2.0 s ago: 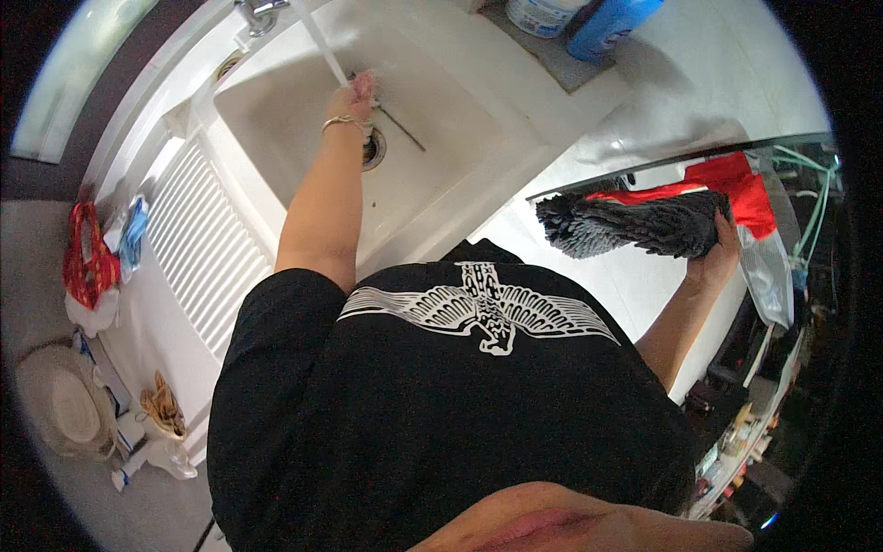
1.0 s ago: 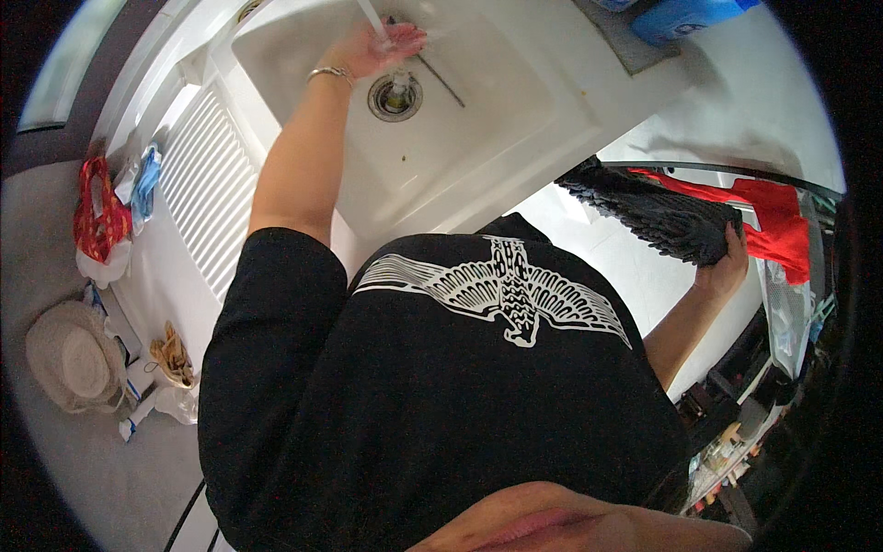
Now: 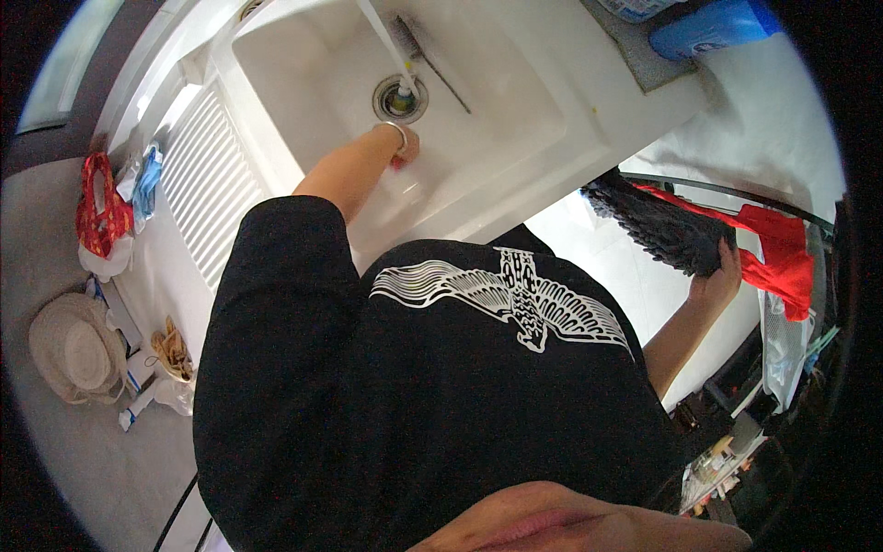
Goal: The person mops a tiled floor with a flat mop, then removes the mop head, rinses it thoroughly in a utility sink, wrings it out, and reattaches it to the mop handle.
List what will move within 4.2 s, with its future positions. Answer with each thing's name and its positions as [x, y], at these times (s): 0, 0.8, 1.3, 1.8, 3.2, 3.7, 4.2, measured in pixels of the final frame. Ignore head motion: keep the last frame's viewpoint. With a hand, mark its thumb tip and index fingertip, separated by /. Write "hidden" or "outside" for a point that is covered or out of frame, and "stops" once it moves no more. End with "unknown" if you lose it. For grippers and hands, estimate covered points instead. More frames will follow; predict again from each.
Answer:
white and yellow drain stopper: [404, 92] [404, 92] [404, 92] [413, 77] [414, 100] [430, 82] outside
left hand: [409, 144]/[404, 140] [411, 70]/[417, 73] [391, 41]/[402, 39] [421, 89]/[411, 77] [421, 79]/[433, 90] [446, 63]/[446, 54] outside
right hand: [721, 240]/[724, 230] [710, 231]/[712, 219] [713, 230]/[714, 216] [712, 243]/[713, 232] [709, 234]/[710, 220] stops

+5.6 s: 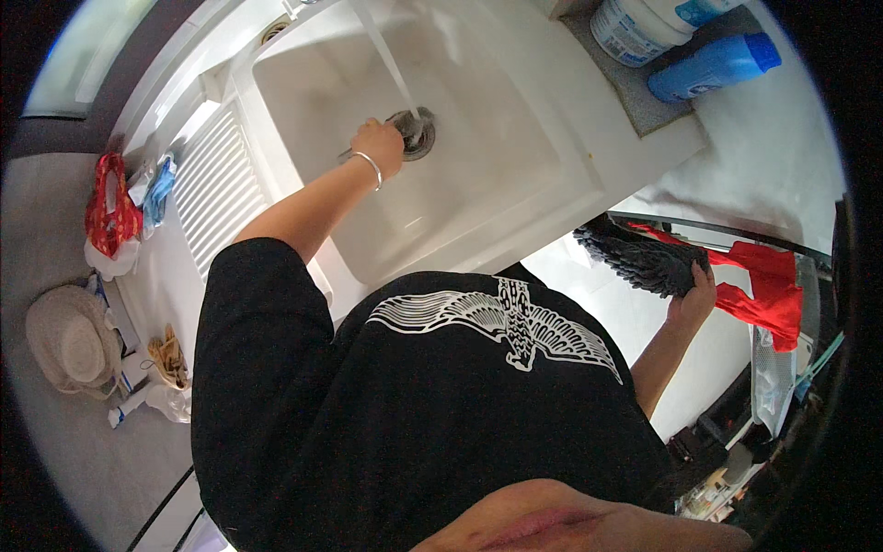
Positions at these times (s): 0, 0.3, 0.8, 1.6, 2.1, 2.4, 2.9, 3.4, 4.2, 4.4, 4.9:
dark gray fluffy mop head: [643, 257] [646, 255] [641, 253] [651, 252] [603, 215] [548, 179] [367, 97] [384, 99] [385, 99] [377, 101] [377, 106]
long-handled gray bristle brush: [404, 131] [392, 132] [361, 60] [301, 70] [206, 41] [218, 41] [220, 6] [210, 19] [218, 10] [220, 7] [227, 0]
left hand: [389, 150]/[385, 136] [370, 154]/[374, 127] [323, 113]/[338, 84] [255, 80]/[270, 68] [197, 81]/[197, 58] [198, 79]/[205, 54] [188, 38]/[186, 27] [203, 31]/[201, 29] [335, 66]/[359, 45] [327, 70]/[345, 48] [351, 71]/[369, 70]

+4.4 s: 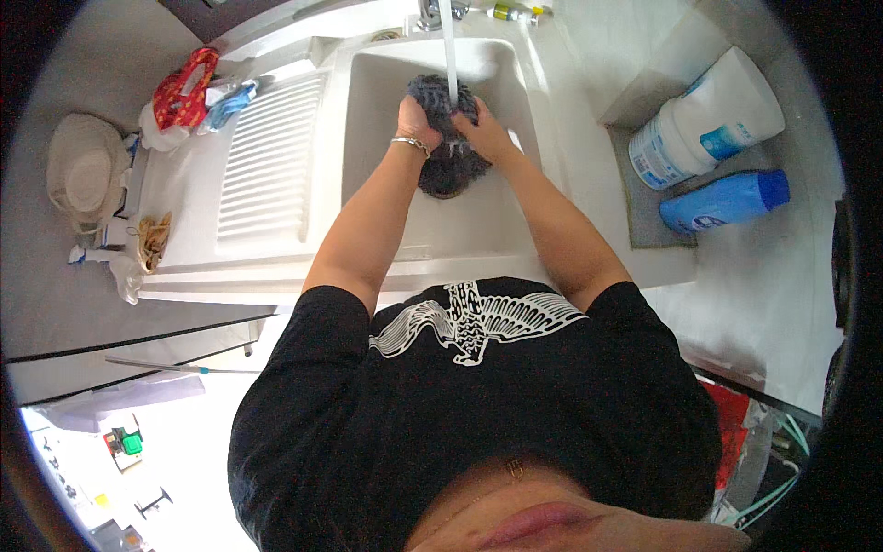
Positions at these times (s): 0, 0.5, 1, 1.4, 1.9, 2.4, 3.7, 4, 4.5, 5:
dark gray fluffy mop head: [447, 134] [445, 138] [455, 150] [442, 130] [442, 129] [434, 104] [414, 81] [442, 154] [452, 167] [450, 157]
left hand: [422, 89]/[444, 79] [439, 100]/[453, 106] [440, 125]/[451, 124] [465, 120]/[455, 109] [423, 85]/[447, 84] [393, 44]/[426, 46] [342, 38]/[375, 24] [413, 158]/[415, 163] [456, 122]/[463, 120] [416, 95]/[448, 96]
right hand: [453, 116]/[469, 102] [455, 131]/[472, 100] [463, 129]/[456, 117] [483, 89]/[485, 76] [473, 99]/[469, 97] [483, 84]/[481, 64] [475, 128]/[472, 123] [482, 107]/[484, 85] [481, 92]/[468, 90] [457, 114]/[467, 84]

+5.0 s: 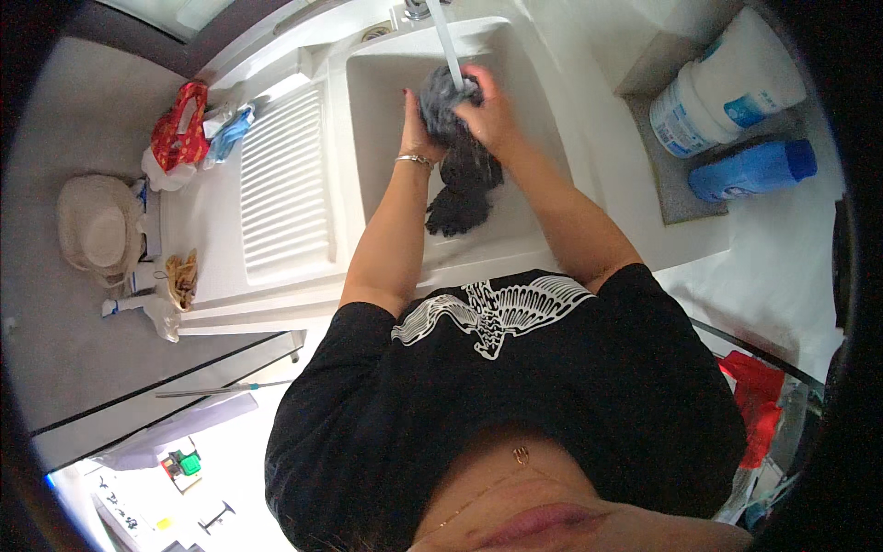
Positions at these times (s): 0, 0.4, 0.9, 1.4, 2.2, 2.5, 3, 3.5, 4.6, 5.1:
dark gray fluffy mop head: [459, 149] [479, 165] [467, 191] [464, 152] [468, 130] [473, 119] [468, 174] [470, 126] [470, 159] [475, 168]
left hand: [412, 91]/[446, 86] [455, 105]/[467, 115] [453, 114]/[463, 121] [424, 86]/[430, 93] [403, 91]/[448, 76] [434, 81]/[470, 78] [440, 115]/[481, 115] [459, 98]/[475, 106] [444, 109]/[475, 114] [462, 107]/[476, 111]
right hand: [458, 105]/[462, 71] [459, 104]/[470, 103] [459, 121]/[473, 118] [466, 96]/[461, 105] [501, 137]/[495, 135] [466, 148]/[473, 109] [464, 178]/[444, 147] [460, 137]/[475, 128] [455, 169]/[449, 135] [466, 139]/[481, 133]

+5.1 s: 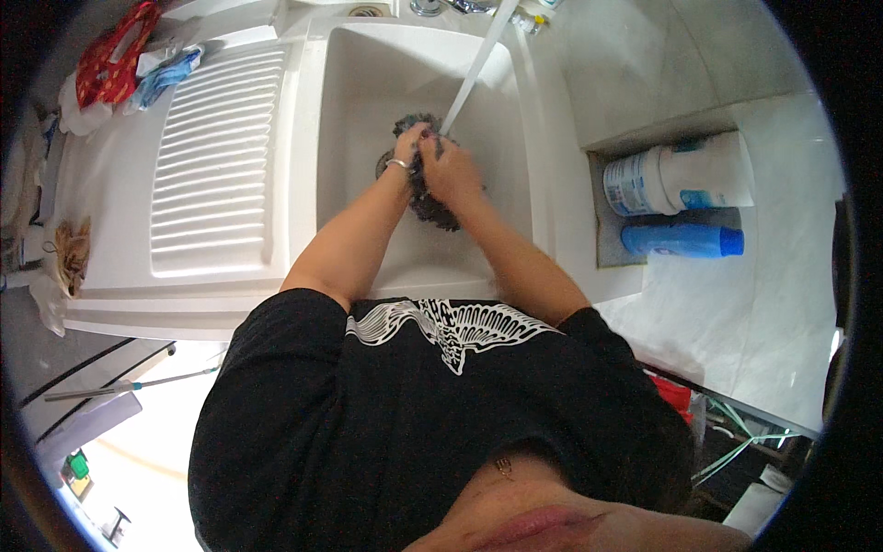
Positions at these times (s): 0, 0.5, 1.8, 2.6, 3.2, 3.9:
dark gray fluffy mop head: [424, 179] [434, 162] [443, 175] [436, 148] [441, 117] [431, 88]
left hand: [427, 115]/[436, 122] [418, 91]/[452, 108] [429, 102]/[437, 112] [420, 112]/[392, 67] [423, 26]/[449, 34] outside
right hand: [429, 149]/[441, 146] [433, 132]/[455, 106] [457, 132]/[462, 130] [457, 95]/[462, 74] [456, 66]/[497, 27] [397, 140]/[399, 115]

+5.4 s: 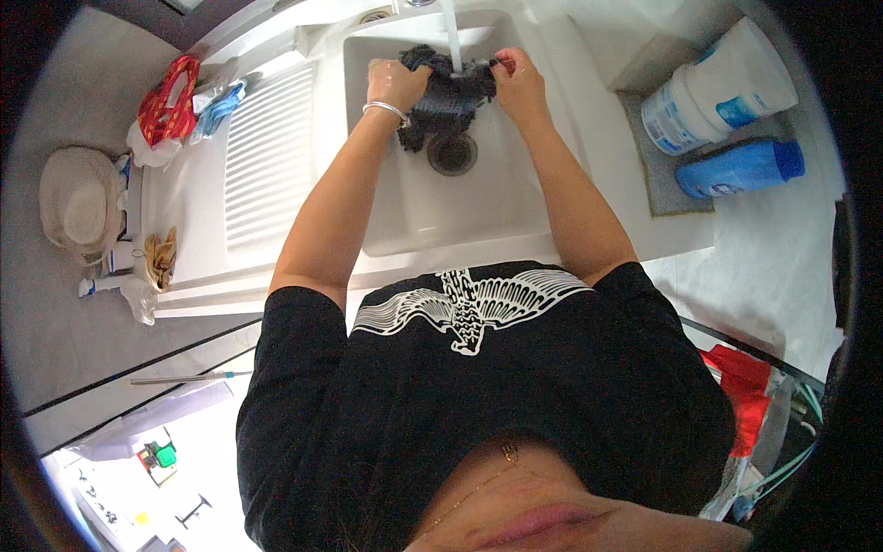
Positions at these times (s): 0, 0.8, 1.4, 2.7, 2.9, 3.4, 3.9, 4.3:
dark gray fluffy mop head: [446, 97] [429, 93] [450, 106] [514, 74] [507, 90] [451, 98] [437, 89] [436, 89]
left hand: [426, 74]/[403, 83] [427, 47]/[431, 54] [434, 48]/[443, 56] [437, 124]/[451, 132] [426, 97]/[431, 104] [394, 27]/[408, 31] [422, 44]/[423, 41] [400, 37]/[409, 32]
right hand: [488, 73]/[498, 54] [458, 94]/[461, 74] [451, 74]/[442, 84] outside [575, 15]/[545, 6] [499, 118]/[492, 125] [458, 96]/[460, 67] [492, 17]/[497, 4]

